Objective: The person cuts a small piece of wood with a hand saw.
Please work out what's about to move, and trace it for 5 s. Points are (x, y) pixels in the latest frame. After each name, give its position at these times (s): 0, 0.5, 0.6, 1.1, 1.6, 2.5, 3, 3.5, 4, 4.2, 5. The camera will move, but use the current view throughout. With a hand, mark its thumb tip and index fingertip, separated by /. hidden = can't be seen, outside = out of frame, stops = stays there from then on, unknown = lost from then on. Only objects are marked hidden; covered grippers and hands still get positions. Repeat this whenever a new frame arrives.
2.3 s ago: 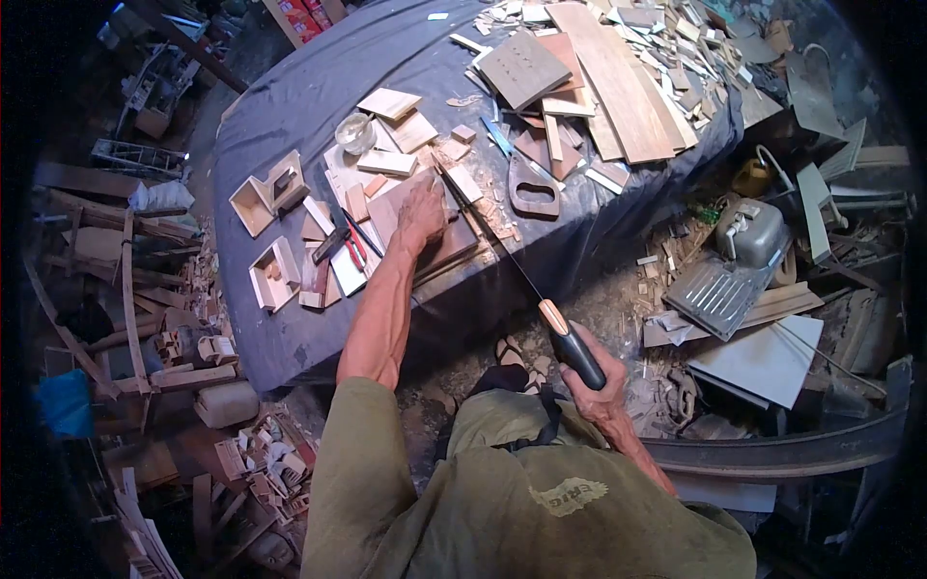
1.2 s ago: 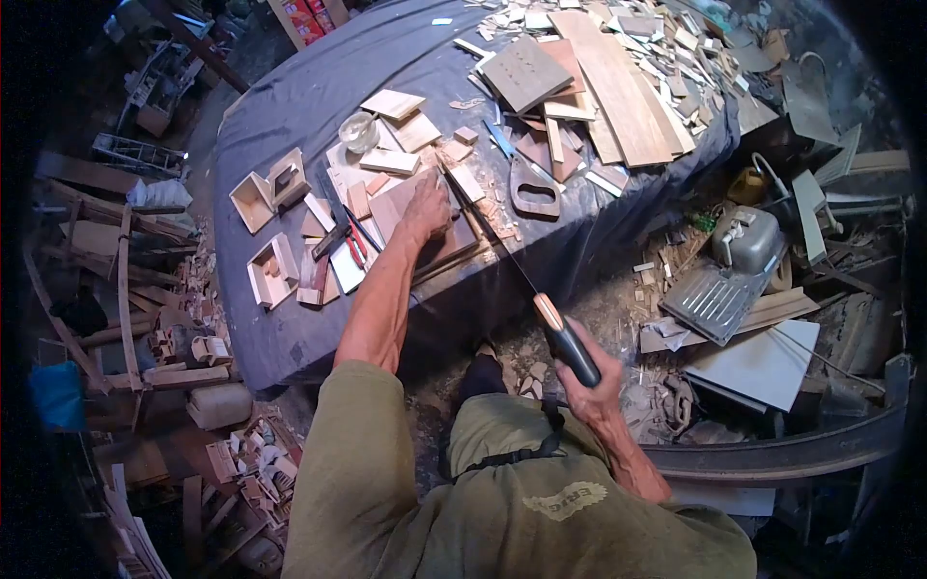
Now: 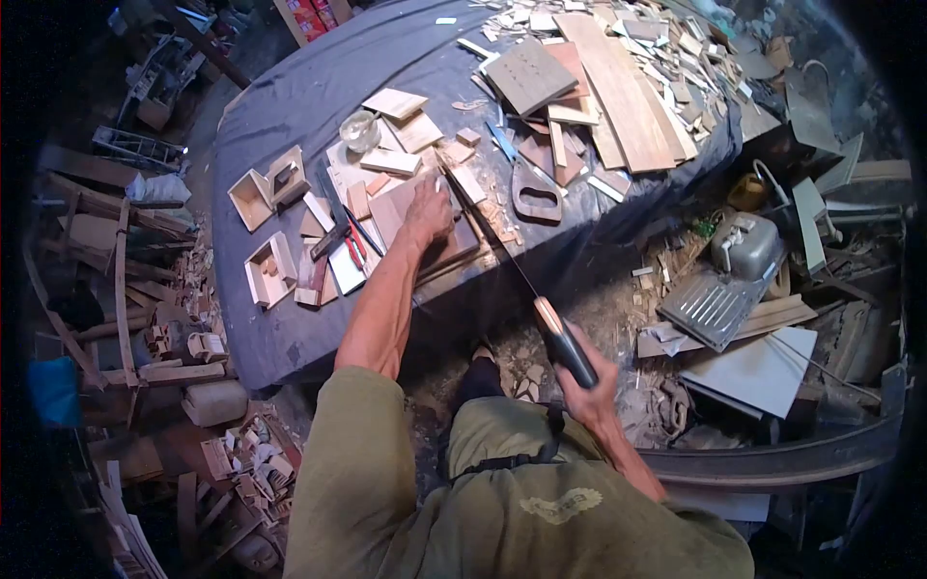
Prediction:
long hand saw with black and orange handle: (520, 274) (517, 276) (526, 289) (528, 288) (519, 278) (521, 288) (523, 291) (531, 306) (523, 290) (502, 253) (501, 246)
right hand: (562, 364)/(569, 320) (557, 367)/(564, 326) (565, 380)/(571, 339) (567, 377)/(573, 336) (557, 367)/(566, 326) (558, 375)/(564, 335) (561, 377)/(566, 340) (565, 383)/(571, 347) (563, 373)/(570, 336) (545, 344)/(550, 305) (545, 336)/(548, 294)

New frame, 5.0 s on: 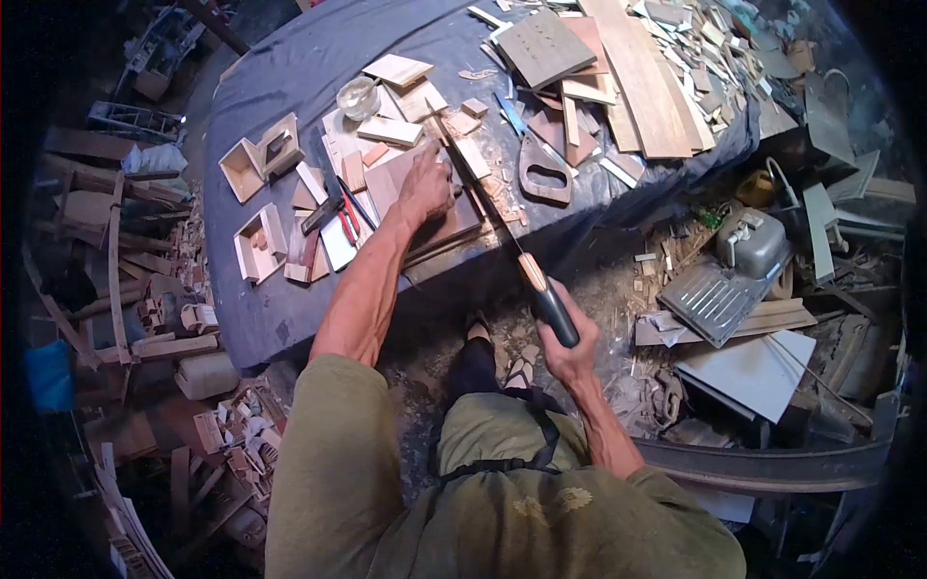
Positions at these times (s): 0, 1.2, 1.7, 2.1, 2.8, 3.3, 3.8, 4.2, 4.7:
long hand saw with black and orange handle: (505, 229) (513, 246) (505, 233) (504, 232) (525, 274) (512, 239) (542, 296) (510, 238) (510, 234)
right hand: (548, 330)/(555, 285) (553, 339)/(559, 297) (549, 337)/(556, 292) (549, 341)/(554, 296) (559, 377)/(573, 333) (549, 337)/(559, 292) (579, 402)/(591, 359) (549, 340)/(557, 295) (548, 343)/(554, 295)

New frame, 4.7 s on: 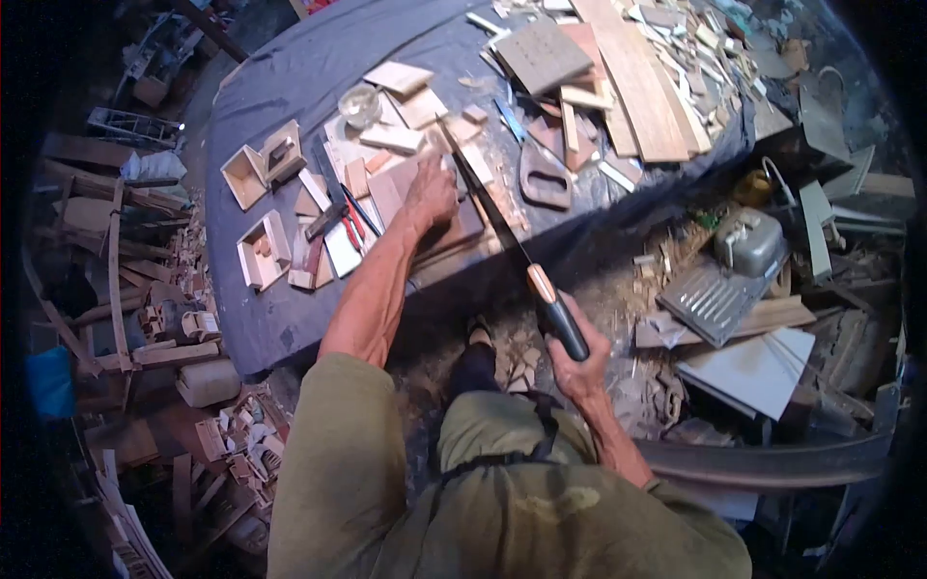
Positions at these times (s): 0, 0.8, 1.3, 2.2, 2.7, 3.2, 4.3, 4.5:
long hand saw with black and orange handle: (514, 239) (526, 263) (512, 241) (525, 273) (534, 284) (552, 283) (536, 268) (537, 272)
left hand: (452, 204)/(447, 188) (449, 197)/(447, 178) (451, 195)/(444, 180) (457, 194)/(446, 176) (454, 190)/(446, 176) (459, 195)/(452, 168) (449, 163)/(444, 149) (451, 165)/(445, 151)
right hand: (553, 344)/(558, 297) (562, 358)/(570, 311) (554, 338)/(562, 289) (561, 366)/(570, 331) (572, 382)/(583, 346) (588, 393)/(603, 349) (572, 379)/(587, 330) (572, 379)/(588, 333)

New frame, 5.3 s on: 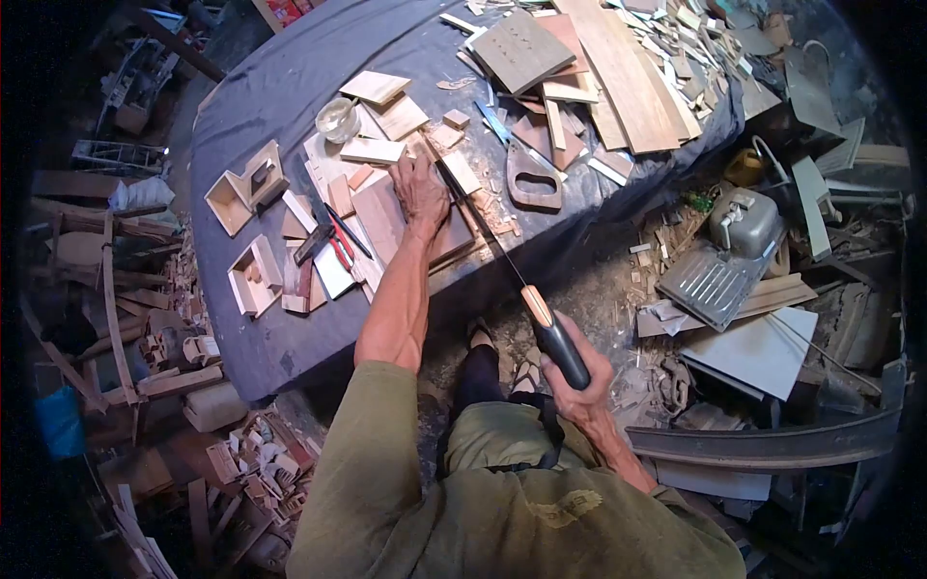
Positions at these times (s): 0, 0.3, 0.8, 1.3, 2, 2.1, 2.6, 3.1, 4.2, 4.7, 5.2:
long hand saw with black and orange handle: (508, 262) (528, 295) (517, 276) (525, 286) (511, 260) (517, 275) (506, 255) (507, 252) (532, 295) (531, 292) (512, 260)
right hand: (548, 361)/(562, 313) (569, 394)/(580, 348) (556, 379)/(568, 334) (565, 384)/(575, 339) (555, 356)/(562, 312) (559, 371)/(566, 330) (546, 349)/(553, 308) (551, 340)/(554, 300) (575, 392)/(585, 349) (579, 394)/(586, 346) (558, 359)/(563, 311)

